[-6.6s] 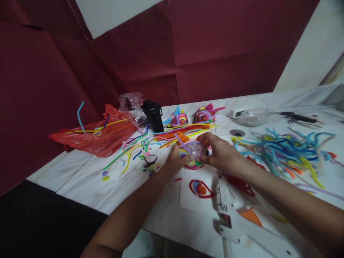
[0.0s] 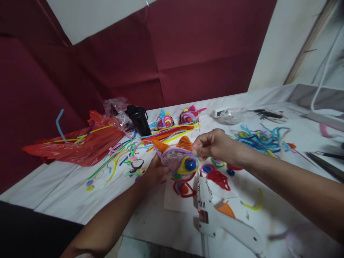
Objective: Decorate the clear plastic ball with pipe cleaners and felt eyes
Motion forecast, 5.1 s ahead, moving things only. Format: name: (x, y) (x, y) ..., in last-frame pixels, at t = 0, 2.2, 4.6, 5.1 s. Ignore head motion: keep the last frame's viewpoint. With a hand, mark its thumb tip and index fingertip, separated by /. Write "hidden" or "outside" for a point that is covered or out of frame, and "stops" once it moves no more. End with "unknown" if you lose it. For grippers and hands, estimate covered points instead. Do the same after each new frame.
clear plastic ball decorated with pipe cleaners: (180, 162) (177, 155) (181, 159) (181, 159)
white hot glue gun: (209, 214) (205, 180) hidden hidden
left hand: (170, 169)/(171, 153) (180, 165)/(170, 148) (185, 169)/(172, 147) (187, 170)/(171, 147)

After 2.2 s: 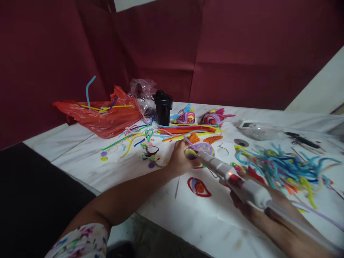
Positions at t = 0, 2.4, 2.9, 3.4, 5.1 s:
white hot glue gun: (239, 183) hidden hidden (228, 200) (226, 205)
left hand: (202, 162)/(194, 142) (206, 167)/(197, 141) (209, 169)/(196, 141) (207, 168)/(197, 141) (203, 167)/(195, 141)

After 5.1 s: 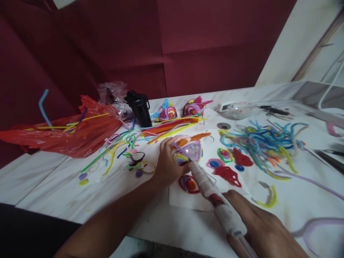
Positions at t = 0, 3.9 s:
white hot glue gun: (217, 201) (252, 209)
right hand: (232, 225)/(215, 209) (194, 158)/(192, 161)

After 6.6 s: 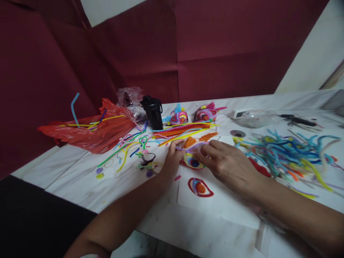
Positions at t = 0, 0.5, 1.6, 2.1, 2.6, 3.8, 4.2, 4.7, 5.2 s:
left hand: (184, 152)/(183, 142) (184, 154)/(181, 153) (185, 153)/(181, 151) (182, 150)/(177, 148) (182, 148)/(177, 145) stops
right hand: (202, 156)/(198, 158) (201, 158)/(193, 157) (204, 151)/(196, 150) (201, 164)/(200, 140) unknown

